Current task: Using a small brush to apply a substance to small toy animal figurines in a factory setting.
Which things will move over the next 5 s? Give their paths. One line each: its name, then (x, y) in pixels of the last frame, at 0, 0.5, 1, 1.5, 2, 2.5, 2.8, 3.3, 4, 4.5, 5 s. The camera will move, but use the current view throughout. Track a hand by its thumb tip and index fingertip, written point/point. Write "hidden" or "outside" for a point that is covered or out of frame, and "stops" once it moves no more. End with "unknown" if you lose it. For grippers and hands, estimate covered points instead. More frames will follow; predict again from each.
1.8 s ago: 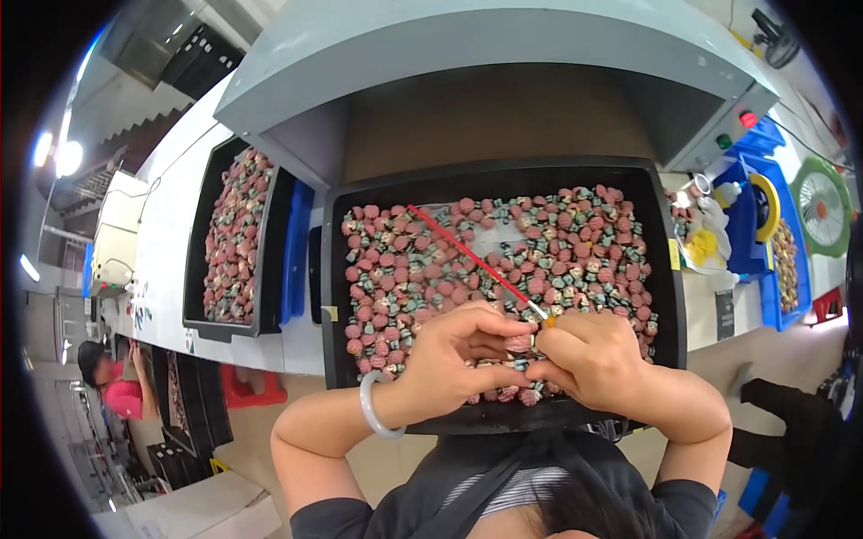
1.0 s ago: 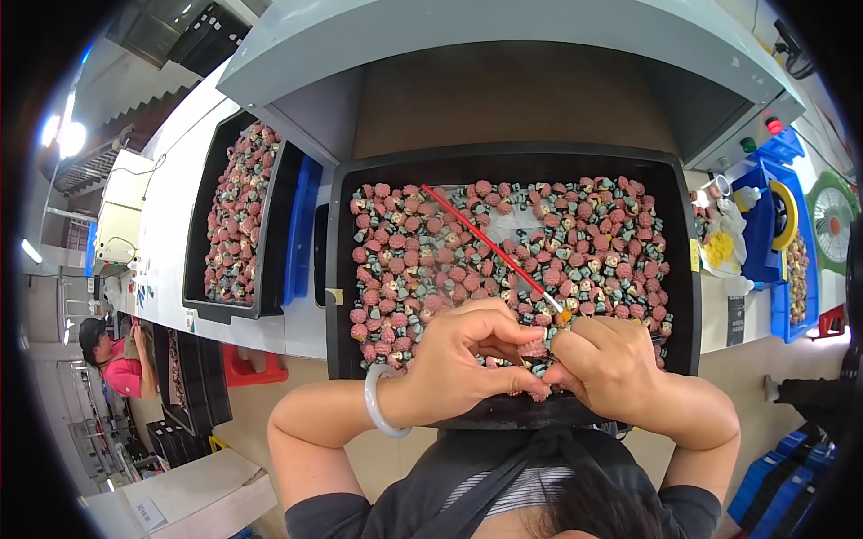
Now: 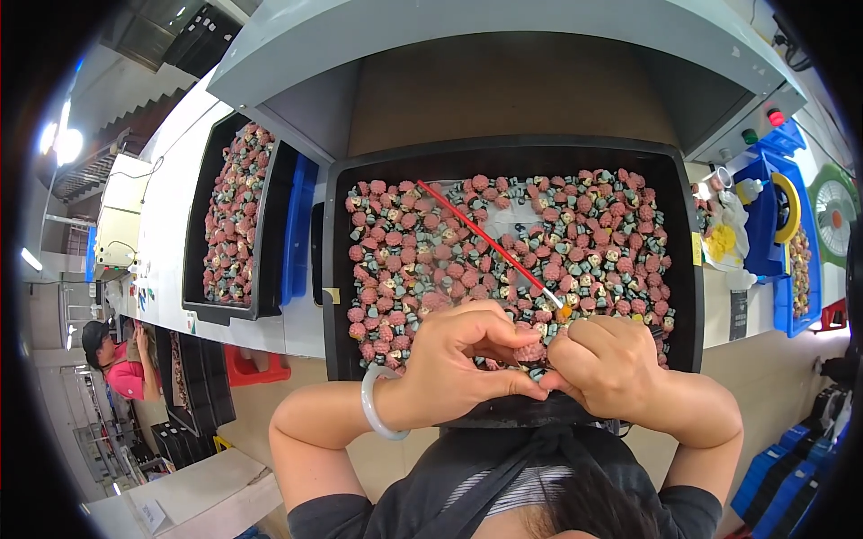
red-handled paintbrush: (491, 245) (491, 245) (491, 245) (588, 128) (502, 148) (503, 234) (514, 248) stops
pink-headed toy figurine: (531, 357) (535, 354) (507, 315) (500, 313) (493, 301) (486, 304) (518, 315) (529, 357) (532, 366) (528, 356) (526, 355)
slim dark craft knife: hidden hidden hidden (570, 269) (552, 302) (658, 308) hidden hidden hidden hidden hidden
left hand: (530, 393)/(531, 341) (530, 394)/(531, 340) (513, 353)/(502, 296) (492, 333)/(485, 287) (492, 322)/(480, 289) (488, 324)/(486, 279) (516, 350)/(519, 298) (529, 393)/(531, 339) (530, 404)/(531, 353) (533, 390)/(532, 340) (532, 390)/(531, 341)
right hand: (539, 377)/(568, 356) (534, 377)/(570, 357) (554, 300)/(582, 284) (562, 295)/(563, 277) (546, 309)/(549, 290) (568, 302)/(582, 285) (550, 333)/(571, 314) (537, 376)/(566, 350) (534, 384)/(563, 350) (543, 371)/(563, 346) (542, 373)/(565, 350)

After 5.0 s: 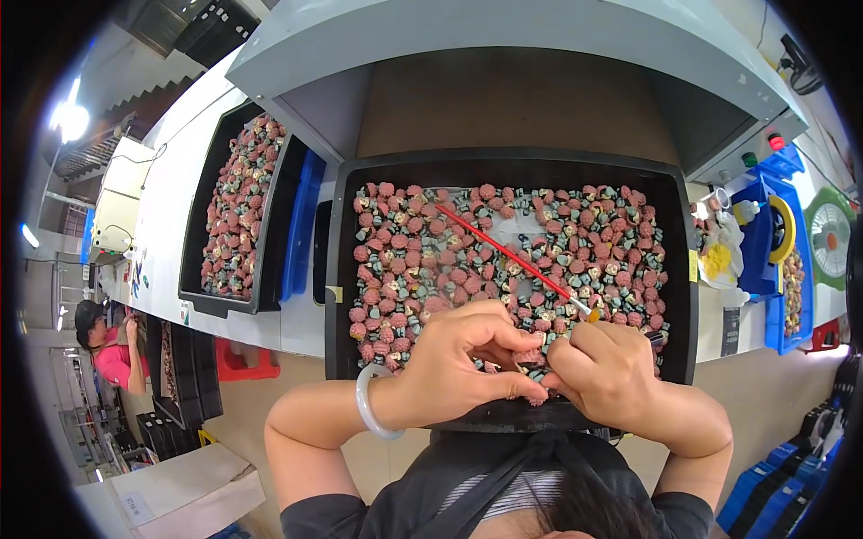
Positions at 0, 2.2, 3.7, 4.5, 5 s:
red-handled paintbrush: (516, 259) (516, 259) (634, 180) (527, 249) (527, 249)
pink-headed toy figurine: (530, 361) (533, 348) (526, 321) (539, 346) (525, 319)
left hand: (534, 396)/(535, 347) (530, 382)/(528, 330) (523, 351)/(524, 305) (527, 335)/(542, 316) (510, 336)/(506, 294)
right hand: (543, 379)/(566, 358) (538, 370)/(568, 354) (578, 294)/(587, 287) (552, 352)/(585, 341) (539, 346)/(564, 323)

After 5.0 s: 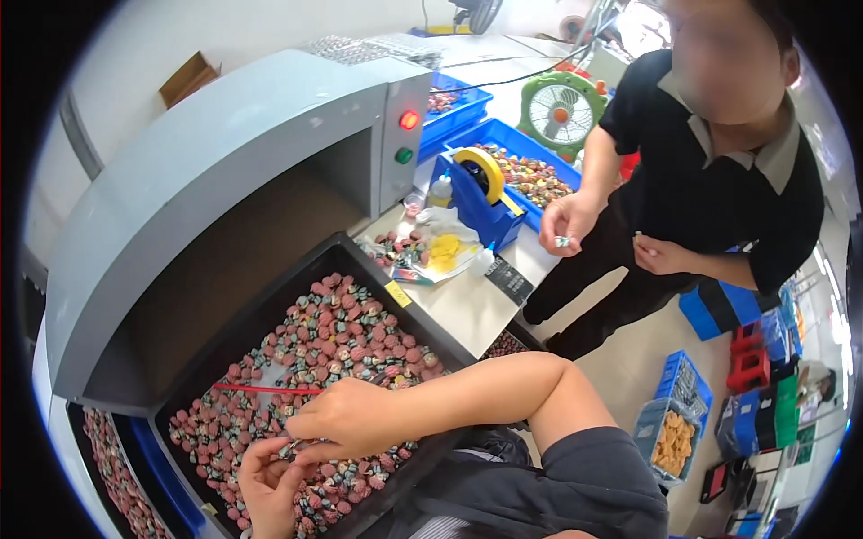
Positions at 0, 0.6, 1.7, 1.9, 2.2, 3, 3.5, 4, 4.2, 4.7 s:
slim dark craft knife: hidden hidden (310, 444) (308, 444) (311, 447) (322, 432) (331, 421) (328, 452) (331, 451) (392, 376)
left hand: (298, 466)/(276, 442) (292, 456)/(288, 444) (321, 454)/(320, 452) (322, 454)/(321, 454) (322, 454)/(319, 453) (328, 452)/(328, 441) (328, 457)/(323, 443) (309, 451)/(299, 461) (306, 452)/(295, 466) (245, 450)/(257, 443)
right hand: (307, 463)/(312, 435) (300, 460)/(299, 445) (782, 457)/(782, 456) (776, 496)/(761, 522) (623, 482)/(608, 477) (340, 464)/(337, 450) (351, 439)/(346, 424) (353, 451)/(344, 441) (354, 452)/(346, 441) (423, 380)/(416, 366)

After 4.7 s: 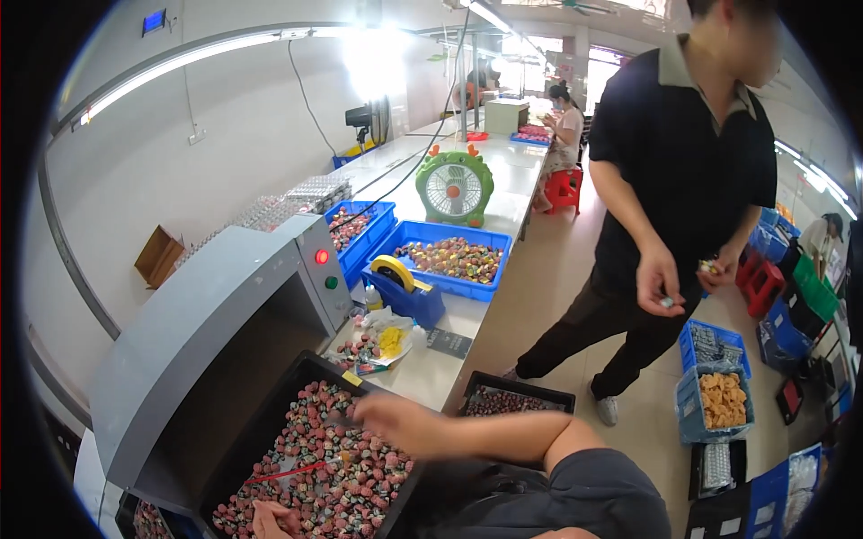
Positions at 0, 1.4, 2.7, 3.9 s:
slim dark craft knife: (344, 420) hidden (466, 153) hidden
left hand: (268, 506)/(278, 504) (315, 508)/(308, 497) (313, 506)/(300, 487) (306, 509)/(279, 490)

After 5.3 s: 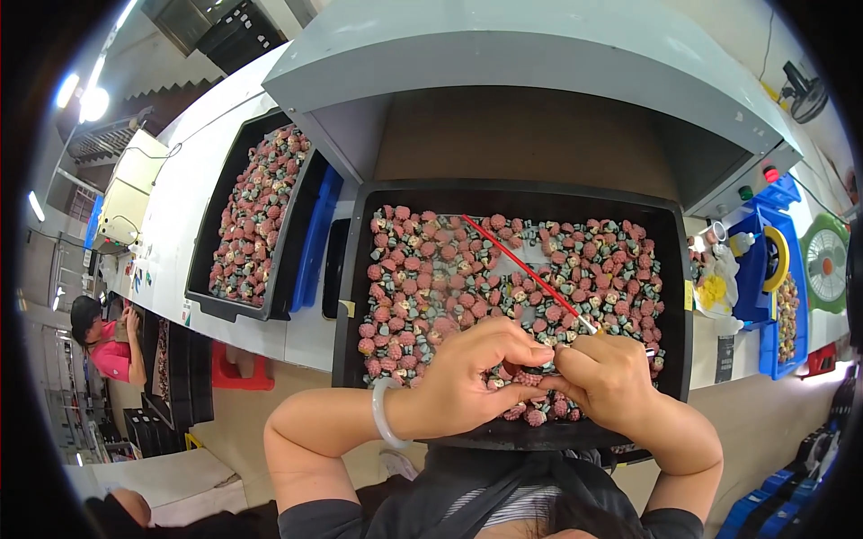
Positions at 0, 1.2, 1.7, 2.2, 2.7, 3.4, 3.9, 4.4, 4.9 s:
red-handled paintbrush: (530, 272) (530, 272) (530, 272) (530, 272) (530, 272) (530, 272) (613, 210) (578, 222) (514, 283)
pink-headed toy figurine: (534, 373) (530, 370) (528, 370) (529, 372) (528, 380) (525, 365) (524, 350) (523, 351) (530, 362)
slim dark craft knife: hidden hidden (643, 356) (640, 361) (647, 354) (620, 329) (603, 313) (598, 318) hidden
left hand: (538, 395)/(543, 359) (539, 394)/(540, 360) (536, 395)/(540, 360) (535, 393)/(539, 361) (529, 399)/(538, 366) (526, 384)/(530, 347) (531, 370)/(537, 333) (528, 368)/(537, 336) (527, 379)/(540, 349)
right hand: (542, 381)/(575, 373) (542, 380)/(570, 371) (543, 380)/(572, 374) (541, 385)/(567, 371) (541, 391)/(567, 372) (548, 368)/(576, 352) (597, 320)/(597, 312) (594, 320)/(608, 317) (537, 379)/(571, 364)

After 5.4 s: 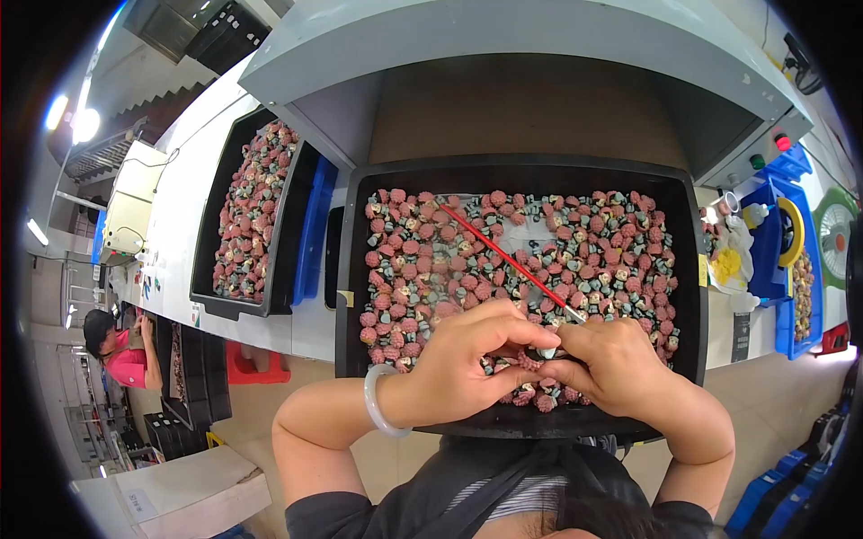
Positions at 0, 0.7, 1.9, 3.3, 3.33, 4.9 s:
red-handled paintbrush: (514, 264) (514, 264) (510, 262) (531, 260) stops
pink-headed toy figurine: (535, 356) (537, 356) (526, 318) (535, 351) (535, 351) (548, 356)
left hand: (537, 378)/(551, 340) (539, 379)/(547, 338) (529, 338)/(533, 298) (539, 378)/(545, 327) (539, 379)/(546, 328) (533, 380)/(544, 348)
right hand: (543, 369)/(573, 355) (542, 372)/(567, 354) (566, 307)/(576, 291) (548, 359)/(583, 352) (547, 360)/(584, 353) (552, 372)/(598, 359)

